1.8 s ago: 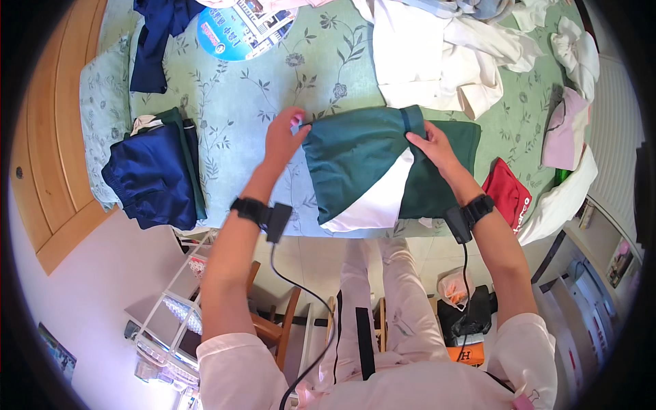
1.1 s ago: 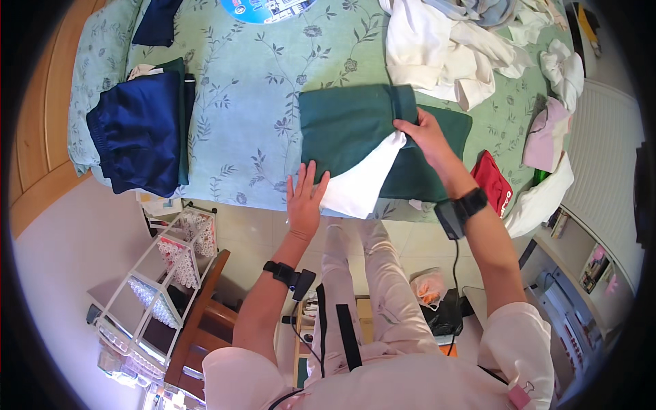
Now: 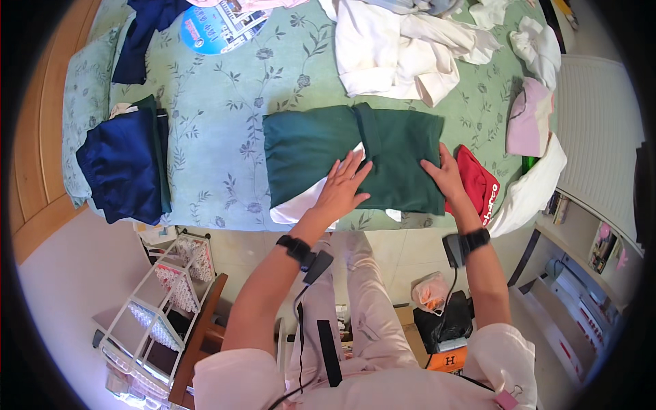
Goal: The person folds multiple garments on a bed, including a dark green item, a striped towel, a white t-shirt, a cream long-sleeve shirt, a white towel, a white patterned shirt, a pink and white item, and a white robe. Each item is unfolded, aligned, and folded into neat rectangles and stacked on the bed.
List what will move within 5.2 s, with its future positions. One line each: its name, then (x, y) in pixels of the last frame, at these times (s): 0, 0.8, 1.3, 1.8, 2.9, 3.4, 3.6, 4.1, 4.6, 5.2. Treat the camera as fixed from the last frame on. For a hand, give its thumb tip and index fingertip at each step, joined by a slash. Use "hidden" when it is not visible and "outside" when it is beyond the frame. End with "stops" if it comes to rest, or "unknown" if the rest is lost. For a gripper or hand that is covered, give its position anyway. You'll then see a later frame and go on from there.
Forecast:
dark green garment with white panel: (354, 159) (315, 164) (311, 159) (109, 176) (124, 163) (119, 169) stops
blue and cream plaid fringed scarf: (420, 5) (420, 5) (420, 5) (420, 5) (420, 5) outside outside (391, 38) (463, 175) hidden
left hand: (367, 195)/(369, 163) (310, 201)/(292, 184) (290, 196)/(279, 177) (110, 220)/(93, 199) (132, 187)/(116, 165) (244, 128)/(234, 109) (325, 44)/(341, 50) (355, 160)/(354, 133) outside unknown
right hand: (422, 157)/(428, 141) (346, 157)/(338, 133) (349, 158)/(355, 141) (151, 200)/(156, 172) (264, 67)/(270, 49) outside (419, 90)/(416, 78) (420, 58)/(405, 65) (365, 74)/(372, 62) unknown

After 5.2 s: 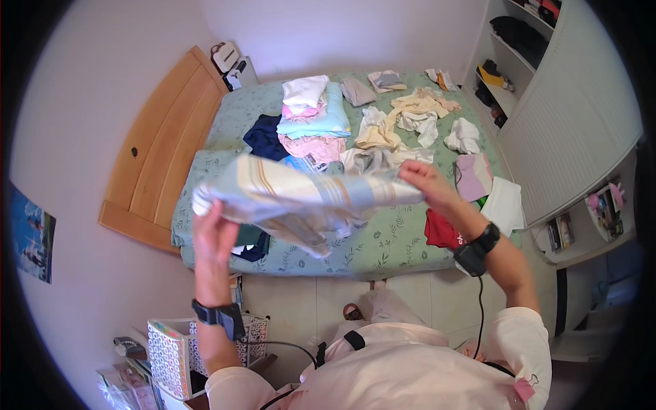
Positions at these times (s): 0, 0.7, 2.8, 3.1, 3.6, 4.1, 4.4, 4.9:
blue and cream plaid fringed scarf: (308, 200) (370, 334) (357, 292) (361, 268) (377, 273) (388, 336) (386, 274) (406, 141)
left hand: (216, 200)/(216, 178) (297, 363)/(303, 347) (203, 261)/(211, 247) (171, 223)/(186, 206) (157, 211)/(172, 193) (121, 300)/(125, 283) (191, 199)/(195, 194) (95, 38)/(106, 28)
right hand: (402, 174)/(399, 179) (399, 354)/(388, 344) (499, 213)/(488, 202) (557, 167)/(538, 160) (582, 178)/(570, 164) (617, 233)/(610, 237) (564, 162)/(557, 162) unknown

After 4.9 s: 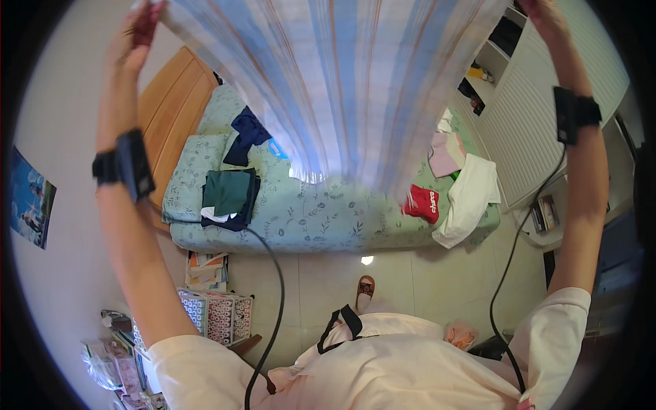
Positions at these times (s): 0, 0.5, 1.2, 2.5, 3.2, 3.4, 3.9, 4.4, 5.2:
blue and cream plaid fringed scarf: (343, 82) (331, 205) (341, 192) (342, 197) (340, 217) (328, 207) (318, 193) (328, 179) (366, 129)
left hand: (137, 13)/(144, 8) (224, 272)/(225, 267) (269, 211)/(271, 210) (292, 227)/(291, 228) (289, 251)/(287, 250) (301, 239)/(298, 236) (308, 226)/(309, 223) (328, 187)/(333, 178) (319, 127)/(330, 126)
right hand: outside (482, 232)/(475, 228) (411, 191)/(408, 194) (397, 213)/(398, 212) (393, 240)/(394, 238) (351, 225)/(354, 218) (319, 229)/(320, 217) (351, 231)/(361, 206) (422, 137)/(413, 123)

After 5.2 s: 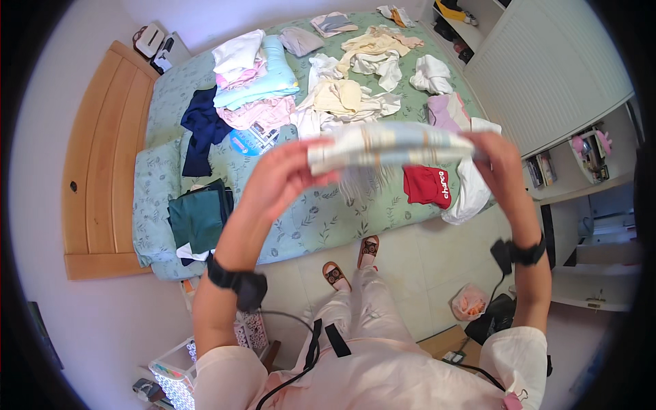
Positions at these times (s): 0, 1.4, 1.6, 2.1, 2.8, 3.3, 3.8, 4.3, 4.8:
blue and cream plaid fringed scarf: (390, 149) (358, 199) (356, 197) (358, 191) (358, 192) (300, 148) (244, 152) stops
white DESIGN sweatshirt: (333, 119) (333, 119) (333, 119) (333, 119) (333, 119) (333, 119) (333, 119) (344, 168) (351, 156)
left hand: (310, 159)/(326, 148) (337, 221)/(323, 219) (337, 217)/(328, 218) (336, 200)/(330, 200) (335, 222)/(334, 209) (273, 173)/(266, 169) (259, 181)/(254, 179) (323, 183)/(326, 183) (352, 189)/(356, 176)
right hand: (475, 158)/(465, 140) (387, 214)/(391, 210) (385, 213)/(387, 206) (390, 197)/(393, 194) (381, 197)/(377, 196) (342, 139)/(337, 134) (309, 136)/(313, 141) (349, 234)/(357, 230) (354, 195)/(352, 186)

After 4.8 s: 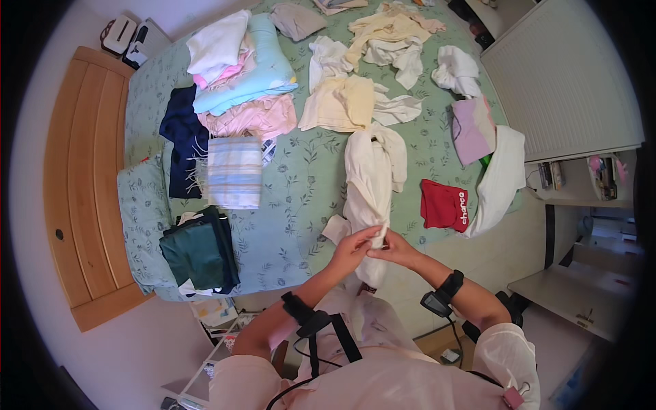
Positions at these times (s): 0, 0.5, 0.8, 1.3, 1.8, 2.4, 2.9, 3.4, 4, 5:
white DESIGN sweatshirt: (369, 195) (415, 215) (476, 227) (494, 236) (432, 267) (335, 370) (337, 379) (354, 370) (395, 337) (522, 340)
left hand: (371, 244)/(375, 227) (408, 208)/(411, 181) (452, 189)/(456, 176) (569, 263)/(570, 252) (588, 315)/(598, 325) unknown
right hand: (372, 250)/(370, 234) (482, 250)/(469, 246) (571, 250)/(563, 243) (611, 248)/(608, 241) (523, 266)/(530, 239) (394, 317)/(376, 299) (488, 392)/(488, 381) outside unknown

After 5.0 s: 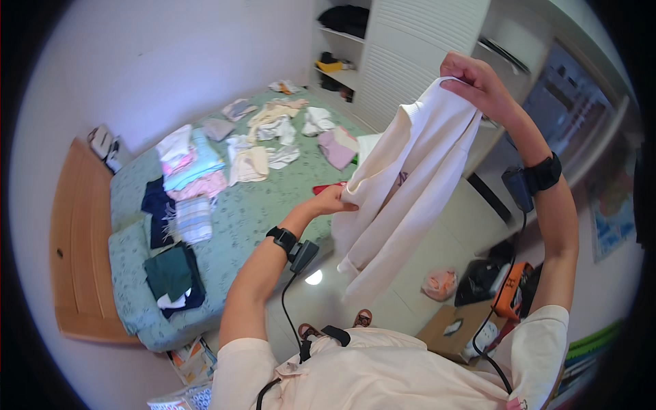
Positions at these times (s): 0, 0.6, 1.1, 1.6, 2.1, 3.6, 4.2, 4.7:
white DESIGN sweatshirt: (405, 190) (406, 191) (363, 162) (342, 145) (368, 149) (312, 226) (325, 200) (396, 170)
left hand: (352, 206)/(353, 186) (317, 147)/(320, 148) (274, 104)/(272, 107) (238, 76)/(234, 86) (244, 79)/(243, 88) (304, 199)/(302, 189) (313, 184)/(317, 176) (249, 244)/(251, 245)
right hand: (448, 87)/(454, 83) (506, 168)/(507, 166) (453, 112)/(454, 115) (444, 79)/(446, 83) (462, 84)/(459, 89) (332, 203)/(327, 192) (319, 229)/(319, 214) (396, 165)/(400, 159)

